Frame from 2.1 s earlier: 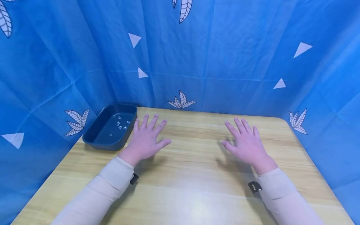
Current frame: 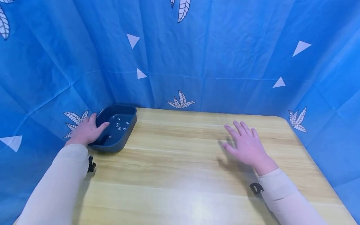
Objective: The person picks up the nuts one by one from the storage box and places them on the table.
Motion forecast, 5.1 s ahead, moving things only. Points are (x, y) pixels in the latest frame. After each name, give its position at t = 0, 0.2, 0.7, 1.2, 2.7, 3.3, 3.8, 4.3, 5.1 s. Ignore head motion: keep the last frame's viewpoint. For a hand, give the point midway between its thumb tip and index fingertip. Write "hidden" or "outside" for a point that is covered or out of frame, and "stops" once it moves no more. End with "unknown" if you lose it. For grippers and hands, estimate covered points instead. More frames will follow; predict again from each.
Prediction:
dark blue storage box: (113, 128) (113, 129) (114, 129) (116, 130) (143, 138) (160, 144) (173, 149) (183, 151) (184, 152)
left hand: (97, 118) (95, 119) (95, 122) (95, 123) (124, 132) (141, 137) (154, 142) (163, 142) (167, 136)

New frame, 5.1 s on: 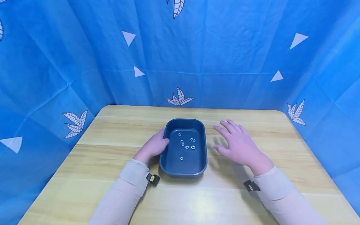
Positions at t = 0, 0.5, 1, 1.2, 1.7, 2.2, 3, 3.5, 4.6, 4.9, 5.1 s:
right hand: (212, 136) (203, 134) (194, 131) (190, 132) (181, 132) (173, 129) (176, 132) (177, 134) (176, 137) stops

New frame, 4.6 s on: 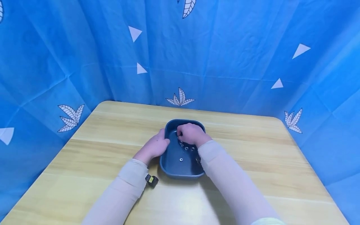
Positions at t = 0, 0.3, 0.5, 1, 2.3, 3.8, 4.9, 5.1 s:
small silver nut: (179, 136) (180, 136) (180, 136) (182, 130) (203, 131) (216, 131) (213, 135) (212, 136)
right hand: (176, 137) (178, 139) (178, 138) (180, 131) (203, 131) (215, 132) (212, 136) (211, 138)

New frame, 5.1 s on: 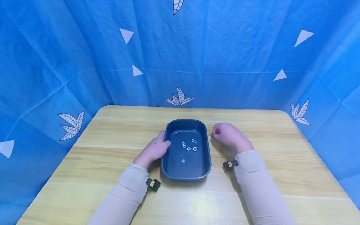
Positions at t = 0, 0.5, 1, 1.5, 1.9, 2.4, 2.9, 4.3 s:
right hand: (212, 137) (211, 139) (213, 139) (214, 136) (212, 133) (206, 133) (195, 141) (194, 150)

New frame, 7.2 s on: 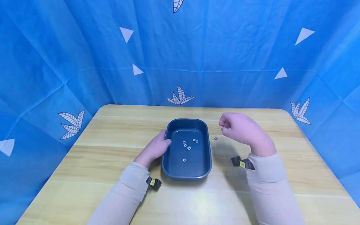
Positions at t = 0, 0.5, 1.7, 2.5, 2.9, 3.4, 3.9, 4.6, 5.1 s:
large silver nut: (222, 127) (226, 130) (221, 137) stops
right hand: (221, 127) (225, 130) (221, 137) (220, 138) (221, 136) (220, 133) (214, 132) (199, 136) (192, 143)

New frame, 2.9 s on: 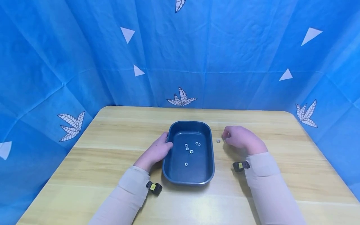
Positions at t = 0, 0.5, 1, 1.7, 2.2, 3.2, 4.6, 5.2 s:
right hand: (224, 139) (223, 136) (217, 134) (202, 139) (194, 146) (190, 155) (192, 157) (193, 152)

